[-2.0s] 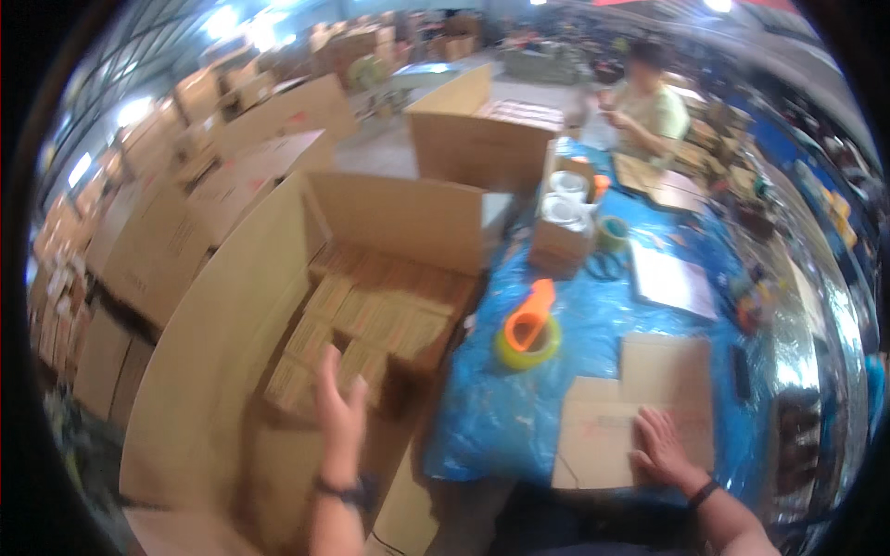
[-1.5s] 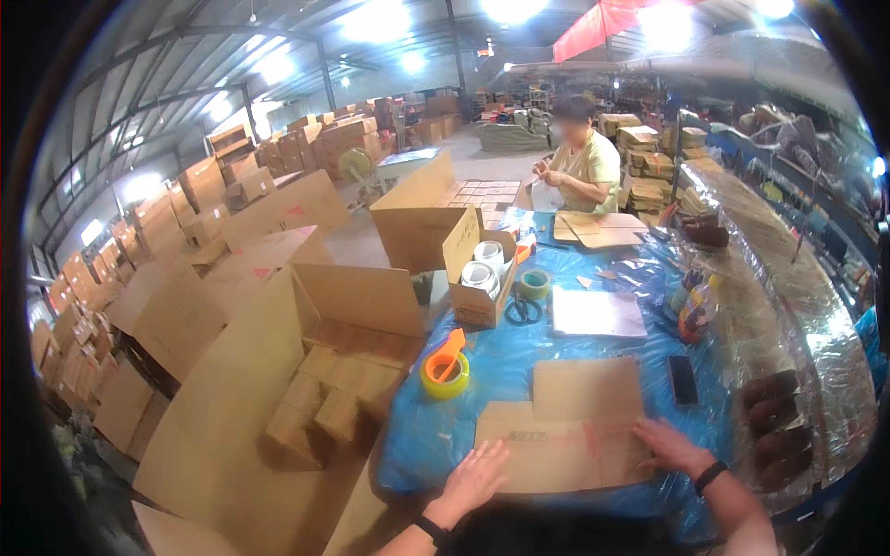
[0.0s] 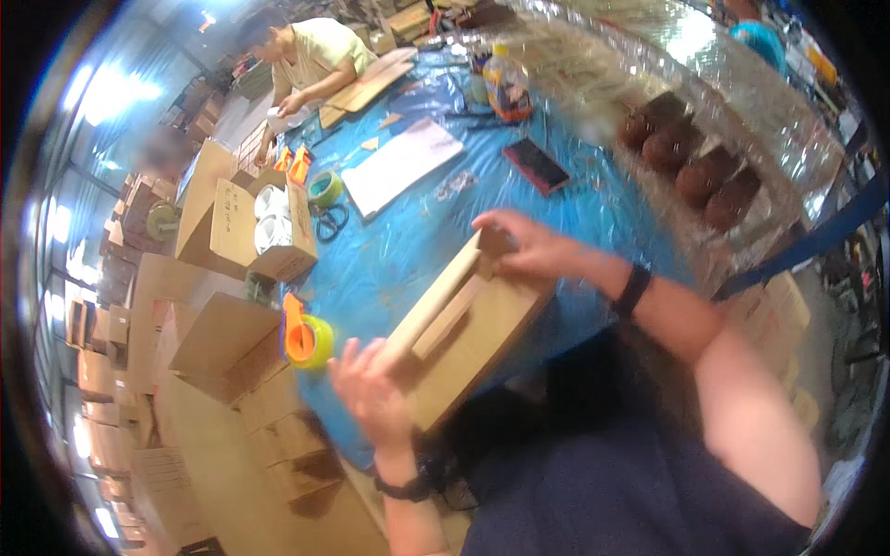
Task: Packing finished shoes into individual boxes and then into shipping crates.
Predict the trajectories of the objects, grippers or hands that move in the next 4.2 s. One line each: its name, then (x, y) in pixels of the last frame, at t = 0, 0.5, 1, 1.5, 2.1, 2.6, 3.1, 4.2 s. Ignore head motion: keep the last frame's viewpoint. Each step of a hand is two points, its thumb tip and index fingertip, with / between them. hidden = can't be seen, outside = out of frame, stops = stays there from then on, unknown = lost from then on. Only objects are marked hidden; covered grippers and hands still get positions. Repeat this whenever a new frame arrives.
brown cardboard shoe box: (459, 331) (461, 330) (432, 296) (415, 285) (415, 285) (432, 285) (420, 289) (459, 308)
brown shoe with orange sole: (670, 146) (670, 146) (666, 154) (566, 289) (458, 298) (464, 345) (464, 345) hidden
brown shoe with orange sole: (648, 121) (648, 121) (643, 129) (595, 212) (557, 222) (444, 311) (439, 320) hidden
left hand: (397, 365)/(379, 344) (396, 371)/(377, 344) (428, 354)/(424, 344) (537, 325)/(521, 284) (423, 316)/(426, 284) (433, 366)/(417, 339) (431, 373)/(405, 350) (447, 366)/(414, 307)
right hand: (500, 255)/(478, 219) (515, 279)/(505, 246) (637, 110)/(651, 111) (630, 261)/(584, 247) (553, 273)/(540, 265) (469, 282)/(432, 250) (468, 269)/(434, 218) (506, 290)/(469, 256)

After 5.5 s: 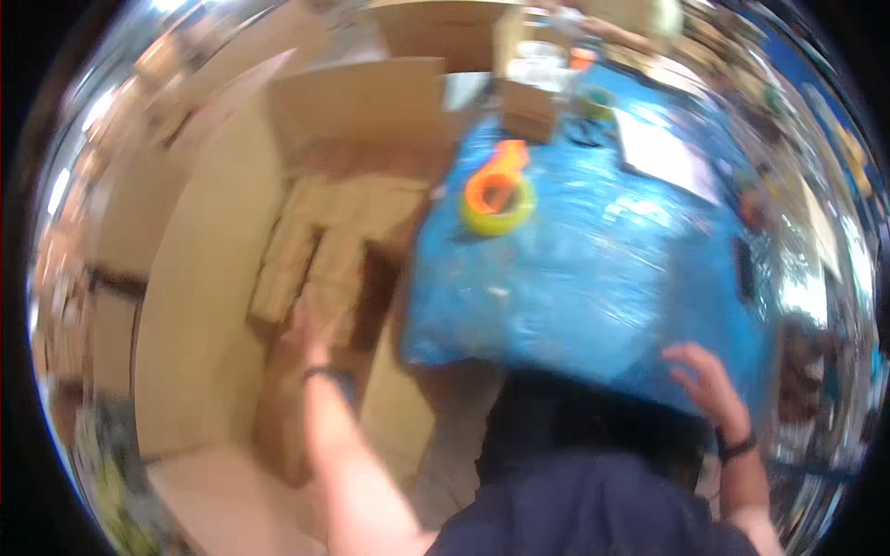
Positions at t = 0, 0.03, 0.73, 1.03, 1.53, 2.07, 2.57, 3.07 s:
left hand: (340, 313)/(303, 286) (338, 307)/(302, 282) (645, 367)/(659, 343) (697, 386)/(713, 366) (686, 383)/(702, 363) (648, 378)/(664, 357) (636, 372)/(649, 350) (616, 352)/(627, 335)
right hand: (675, 379)/(670, 359) (684, 371)/(681, 351) (686, 528)/(691, 531) (690, 527)/(696, 540) (674, 518)/(706, 504) (684, 503)/(712, 488) (691, 471)/(712, 456) (726, 494)/(751, 481)

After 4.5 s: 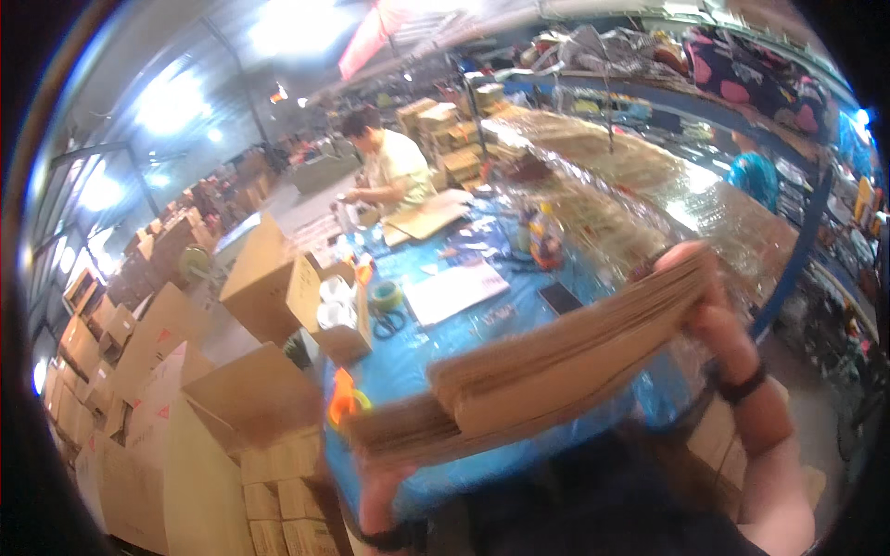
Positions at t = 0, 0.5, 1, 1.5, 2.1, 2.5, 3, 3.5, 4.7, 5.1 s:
stack of flat cardboard box blanks: (542, 368) (487, 391) (471, 391) (501, 412) (528, 414) (548, 415) stops
brown cardboard shoe box: hidden hidden hidden (509, 396) (518, 372) (501, 383) (505, 397) (465, 370) (459, 361) (459, 361)
brown shoe with orange sole: hidden (663, 274) (663, 274) (663, 274) (663, 274) (663, 274) (663, 274) (663, 274) (572, 366) (502, 396)
brown shoe with orange sole: hidden (649, 261) (649, 261) (649, 261) (649, 261) (649, 261) (649, 261) (649, 261) (604, 319) (431, 379)
left hand: (419, 472)/(387, 426) (420, 478)/(391, 442) (416, 489)/(399, 461) (435, 472)/(413, 434) (407, 449)/(353, 396) (375, 420)/(389, 404) (445, 434)/(451, 413) (438, 417)/(426, 398) (556, 382)/(535, 359) (481, 413)/(486, 384)
right hand: (685, 320)/(667, 255) (563, 382)/(545, 331) (573, 393)/(556, 354) (581, 401)/(554, 368) (585, 319)/(581, 314) (516, 388)/(516, 385) (534, 343)/(517, 318) (571, 318)/(570, 293) (580, 322)/(553, 317) (496, 360)/(489, 354)

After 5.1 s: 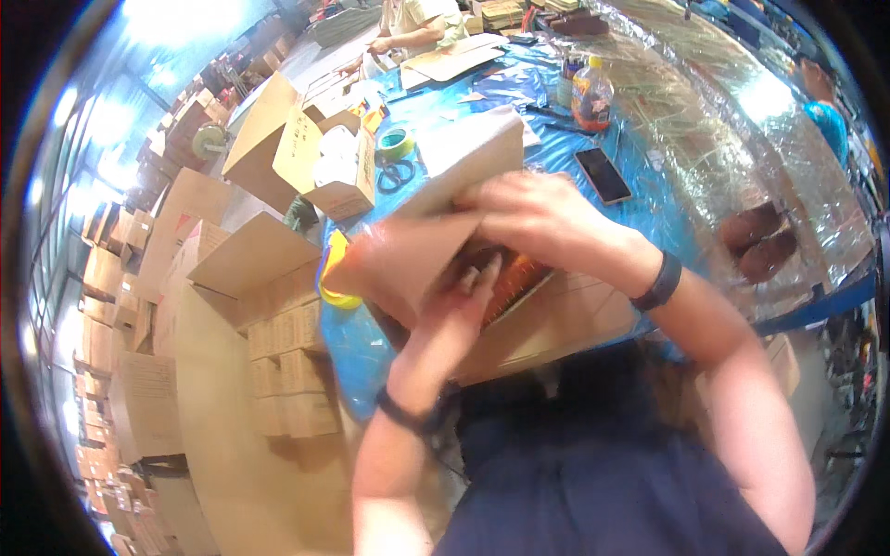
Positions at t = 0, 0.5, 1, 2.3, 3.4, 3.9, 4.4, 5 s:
brown cardboard shoe box: (452, 236) (452, 236) (478, 291) (453, 286) (237, 343) (241, 347) hidden hidden
brown shoe with orange sole: (508, 282) (491, 300) hidden hidden hidden hidden hidden hidden
brown shoe with orange sole: (417, 257) (468, 264) hidden hidden hidden hidden hidden hidden
left hand: (482, 298)/(492, 263) (408, 329)/(394, 299) (426, 331)/(416, 295) (428, 332)/(401, 303) (246, 343)/(221, 343) (264, 335)/(253, 338) (442, 342)/(434, 306) (417, 359)/(408, 327)
right hand: (503, 242)/(494, 233) (535, 178)/(528, 171) (534, 263)/(510, 241) (538, 244)/(532, 209) (546, 315)/(520, 270) (513, 325)/(505, 277) (600, 312)/(577, 273) (583, 282)/(583, 270)

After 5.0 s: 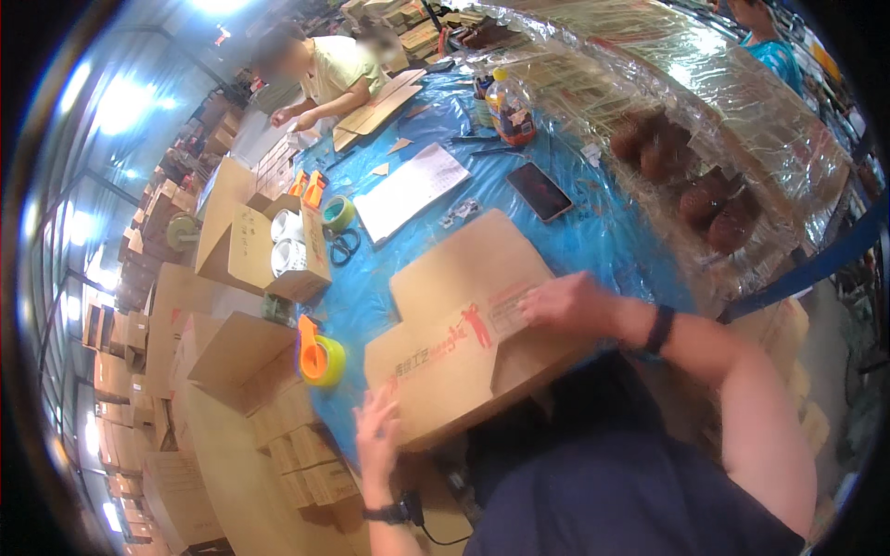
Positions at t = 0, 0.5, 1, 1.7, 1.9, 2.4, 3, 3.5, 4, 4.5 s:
brown cardboard shoe box: (462, 322) (422, 353) (426, 340) (339, 313) (410, 317) (397, 329) (397, 329) (397, 329) (397, 329) (444, 364)
brown shoe with orange sole: (665, 154) (665, 154) (665, 154) (665, 154) (664, 172) (588, 221) (539, 338) (461, 347) (453, 381) hidden
brown shoe with orange sole: (637, 136) (637, 136) (637, 136) (637, 136) (637, 141) (611, 153) (593, 252) (386, 241) (423, 358) hidden
left hand: (395, 429)/(380, 401) (324, 401)/(285, 374) (374, 377)/(334, 342) (376, 385)/(366, 384) (421, 394)/(418, 386) (462, 394)/(455, 366) (499, 366)/(487, 324) (442, 357)/(442, 331) (398, 414)/(377, 387) (415, 409)/(392, 384)
right hand: (530, 322)/(527, 309) (464, 340)/(449, 324) (484, 256)/(464, 219) (553, 201)/(558, 154) (642, 150)/(654, 132) (637, 167)/(603, 153) (600, 296)/(558, 287) (451, 292)/(432, 266) (457, 304)/(457, 297) (496, 316)/(466, 297)

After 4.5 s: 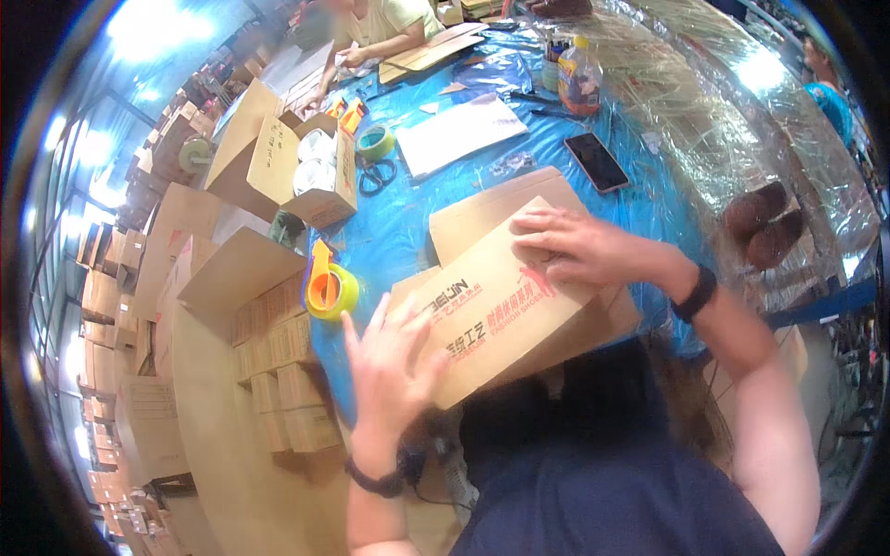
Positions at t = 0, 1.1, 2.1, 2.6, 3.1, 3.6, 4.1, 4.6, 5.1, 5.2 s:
brown cardboard shoe box: (494, 306) (230, 458) hidden hidden hidden hidden hidden hidden hidden hidden
brown cardboard shoe box: hidden (524, 274) (524, 274) (502, 279) (476, 281) (485, 294) (503, 285) (447, 220) (462, 234) (462, 234)
pair of brown shoes with orange soles: (765, 224) (765, 224) (765, 224) (765, 224) (765, 224) (765, 224) (765, 224) (765, 224) (730, 198) (703, 220)
left hand: (444, 353)/(423, 320) (262, 487)/(210, 475) (436, 396)/(421, 364) (435, 390)/(416, 361) (373, 327)/(327, 289) (416, 319)/(359, 274) (413, 321)/(383, 260) (416, 333)/(413, 308) (456, 361)/(447, 325) (509, 377)/(498, 327)
right hand: (554, 266)/(528, 239) (515, 299)/(480, 253) (616, 297)/(594, 246) (598, 288)/(598, 285) (549, 271)/(537, 238) (571, 190)/(555, 155) (548, 239)/(533, 193) (700, 196)/(725, 169) (730, 191)/(728, 190) (730, 203)/(704, 187)

